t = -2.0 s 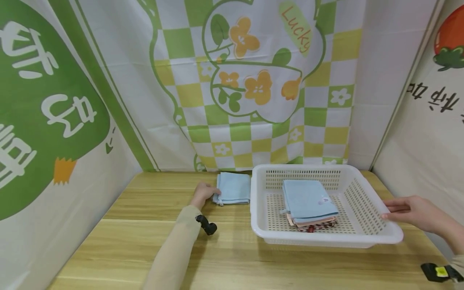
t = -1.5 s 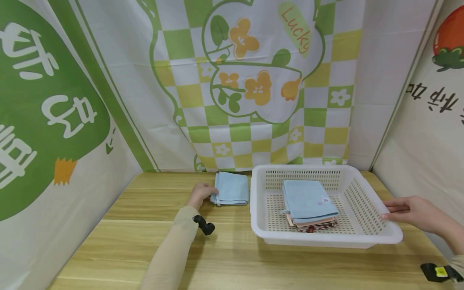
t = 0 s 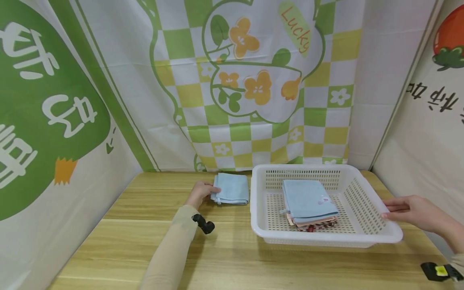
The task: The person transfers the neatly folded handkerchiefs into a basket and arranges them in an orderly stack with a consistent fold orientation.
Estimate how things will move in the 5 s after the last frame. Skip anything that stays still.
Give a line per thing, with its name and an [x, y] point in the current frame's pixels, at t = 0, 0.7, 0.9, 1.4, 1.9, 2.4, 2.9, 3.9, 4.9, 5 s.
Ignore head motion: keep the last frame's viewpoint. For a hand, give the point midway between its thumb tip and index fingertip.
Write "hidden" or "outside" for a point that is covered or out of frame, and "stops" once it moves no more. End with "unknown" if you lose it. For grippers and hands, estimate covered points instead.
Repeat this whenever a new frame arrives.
folded light blue handkerchief: [232, 188] [231, 188] [231, 187] [231, 186] [229, 185] [227, 183] [227, 180] [228, 175] [231, 167] [232, 166]
left hand: [212, 187] [212, 185] [212, 184] [213, 182] [212, 180] [211, 178] [211, 177] [212, 172] [215, 165] [216, 164]

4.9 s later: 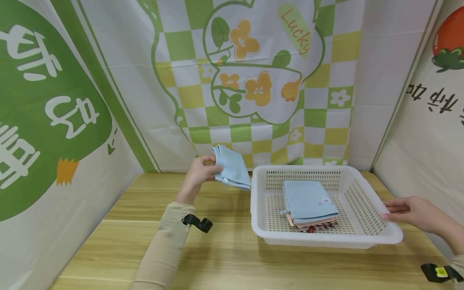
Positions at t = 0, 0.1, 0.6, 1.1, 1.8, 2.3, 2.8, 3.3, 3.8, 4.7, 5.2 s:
folded light blue handkerchief: [232, 168] [233, 167] [236, 164] [244, 165] [253, 168] [262, 171] [270, 172] [278, 173] [286, 175] [298, 178] [304, 180]
left hand: [216, 165] [216, 164] [220, 162] [227, 162] [237, 165] [245, 168] [253, 169] [260, 170] [269, 172] [280, 173] [285, 175]

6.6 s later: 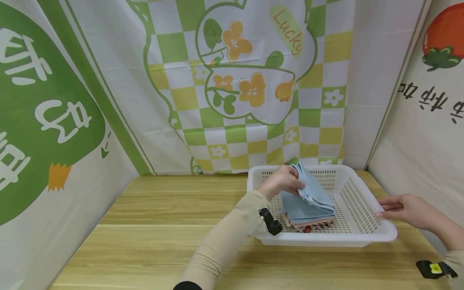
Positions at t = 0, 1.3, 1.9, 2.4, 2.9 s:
folded light blue handkerchief: [313, 188] [310, 193] [307, 196] stops
left hand: [292, 183] [285, 187] [280, 183] [271, 175] [257, 171]

